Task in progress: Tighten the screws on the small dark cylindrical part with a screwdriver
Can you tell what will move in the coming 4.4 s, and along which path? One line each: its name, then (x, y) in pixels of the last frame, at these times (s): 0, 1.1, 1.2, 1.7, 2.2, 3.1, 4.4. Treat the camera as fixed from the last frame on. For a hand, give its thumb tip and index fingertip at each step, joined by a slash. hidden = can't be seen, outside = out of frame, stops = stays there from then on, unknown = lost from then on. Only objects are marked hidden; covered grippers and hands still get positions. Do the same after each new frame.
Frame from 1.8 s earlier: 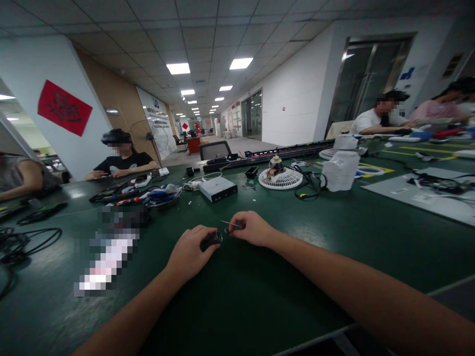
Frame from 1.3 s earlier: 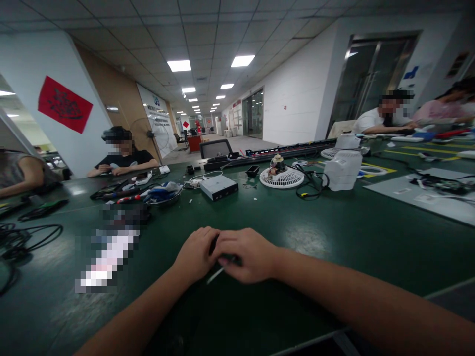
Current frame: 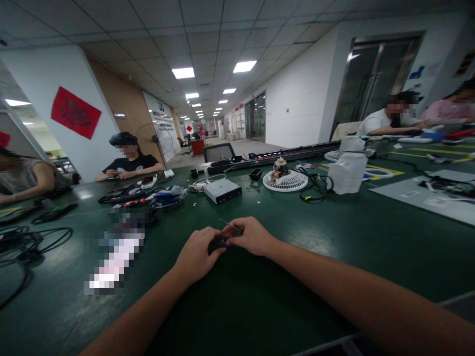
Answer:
right hand: (227, 244)/(222, 235) (225, 243)/(224, 241) (226, 243)/(224, 241) (226, 251)/(222, 242) (227, 242)/(224, 241) (236, 238)/(234, 239) (236, 239)/(239, 239)

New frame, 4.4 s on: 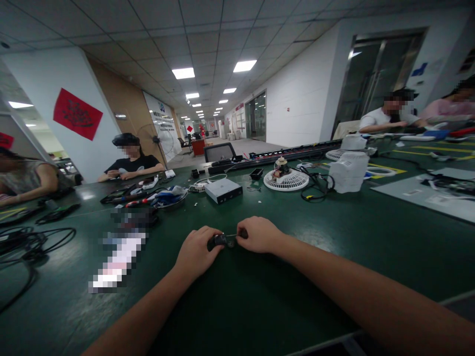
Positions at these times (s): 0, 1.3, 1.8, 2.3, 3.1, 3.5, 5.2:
small round end cap: (231, 244) (224, 237) (225, 239) (226, 240) (221, 234) (224, 238) (231, 233)
left hand: (219, 246)/(222, 237) (222, 246)/(221, 236) (223, 247)/(224, 233) (224, 247)/(226, 236) (218, 243)/(218, 233) (222, 246)/(221, 233) (215, 310)/(235, 318)
right hand: (237, 238)/(240, 238) (228, 236)/(226, 233) (229, 239)/(227, 237) (224, 242)/(224, 233) (235, 235)/(232, 233) (238, 239)/(236, 239) (241, 240)/(237, 239)

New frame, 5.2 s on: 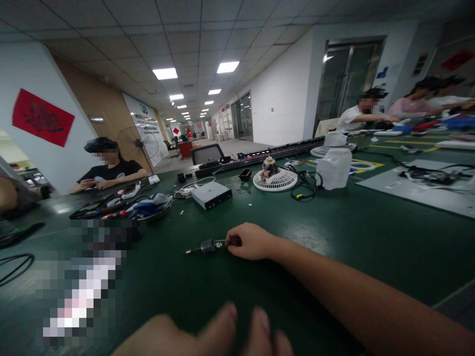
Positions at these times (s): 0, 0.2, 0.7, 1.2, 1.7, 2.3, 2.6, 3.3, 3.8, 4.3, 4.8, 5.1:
small dark cylindrical part: (206, 246) (206, 246) (203, 248) (203, 250) (200, 261) (206, 258) (206, 260) (211, 266) (208, 261) (206, 261) (199, 252) (203, 255)
small black-handled screwdriver: (229, 241) (230, 239) (230, 228) (231, 237) (223, 245) (220, 246) (221, 246) (225, 250) (222, 249) (222, 250) (224, 241) (225, 246)
small round end cap: (218, 245) (218, 245) (218, 245) (222, 244) (218, 248) (213, 254) (215, 254) (218, 263) (215, 257) (213, 258) (206, 249) (209, 252)
left hand: (204, 344)/(228, 352) (208, 255)/(210, 226) (206, 252)/(208, 241) (204, 255)/(209, 242) (207, 261)/(210, 251) (211, 262)/(213, 252) (210, 261)/(215, 253) (210, 267)/(220, 257) (207, 262)/(215, 255) (205, 263)/(214, 256) (199, 257)/(203, 245) (203, 260)/(205, 251)
right hand: (231, 251)/(227, 249) (232, 249)/(230, 249) (218, 236)/(223, 235) (222, 244)/(221, 242) (217, 252)/(214, 249) (211, 256)/(213, 248) (215, 254)/(213, 250) (218, 274)/(217, 257) (216, 261)/(213, 253) (213, 262)/(213, 254) (224, 243)/(218, 244) (221, 249)/(216, 249)

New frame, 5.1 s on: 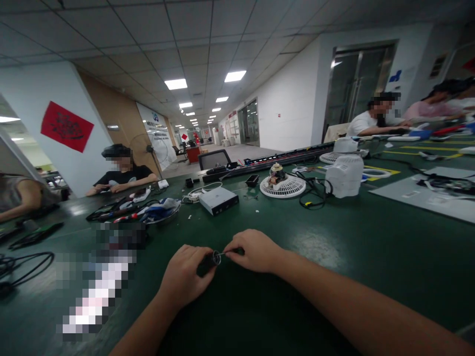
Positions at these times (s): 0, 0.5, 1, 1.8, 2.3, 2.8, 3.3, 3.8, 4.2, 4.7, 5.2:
small black-handled screwdriver: (232, 252) (231, 253) (232, 255) (232, 251) (233, 256) (231, 254) (228, 271) (228, 252) (228, 252) stops
small round end cap: (217, 258) (218, 260) hidden hidden (220, 261) (228, 278) hidden hidden hidden (222, 261) (220, 258)
right hand: (229, 256)/(224, 255) (229, 260)/(221, 256) (233, 260)/(228, 260) (230, 255)/(226, 256) (230, 261)/(227, 262) (230, 258)/(229, 259) (224, 282)/(221, 275) (225, 261)/(223, 256) (222, 267)/(226, 261) (223, 261)/(224, 259) (223, 256)/(220, 249)

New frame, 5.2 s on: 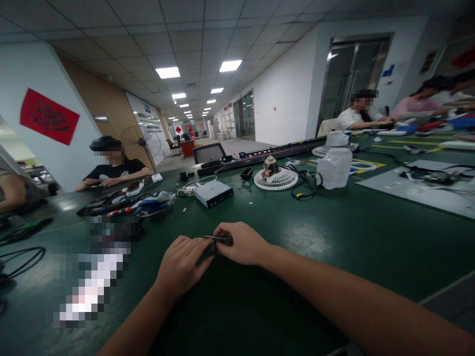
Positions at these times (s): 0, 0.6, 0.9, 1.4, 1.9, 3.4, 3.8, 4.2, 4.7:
small black-handled screwdriver: (221, 238) (225, 238) (226, 240) (224, 240) (226, 247) (223, 253) (221, 240) stops
small round end cap: (214, 247) (212, 244) (214, 248) (212, 247) (220, 266) hidden (211, 243) (212, 248) (214, 252)
right hand: (218, 245)/(215, 239) (222, 241)/(216, 239) (225, 244)/(221, 243) (222, 243)/(218, 242) (224, 252)/(224, 252) (220, 265)/(218, 257) (216, 247)/(212, 243) (216, 248)/(214, 246) (214, 251)/(219, 247)

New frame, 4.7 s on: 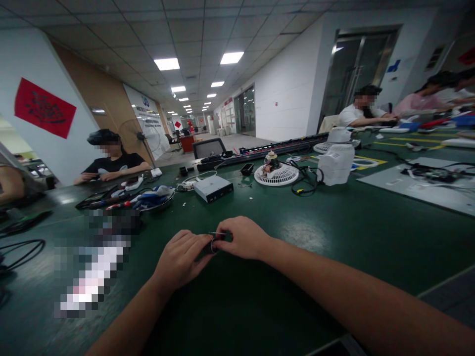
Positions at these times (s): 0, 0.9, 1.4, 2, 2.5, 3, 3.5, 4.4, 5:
left hand: (210, 253)/(215, 240) (208, 248)/(210, 237) (207, 247)/(208, 237) (208, 248)/(211, 240) (210, 250)/(213, 241) (208, 248)/(212, 239) (203, 245)/(206, 235) (208, 249)/(212, 237) (210, 249)/(214, 241)
right hand: (213, 245)/(218, 241) (215, 237)/(215, 233) (221, 238)/(219, 239) (221, 243)/(224, 245) (219, 235)/(225, 239) (217, 236)/(226, 241) (224, 249)/(223, 243) (212, 243)/(218, 240) (216, 245)/(216, 241)

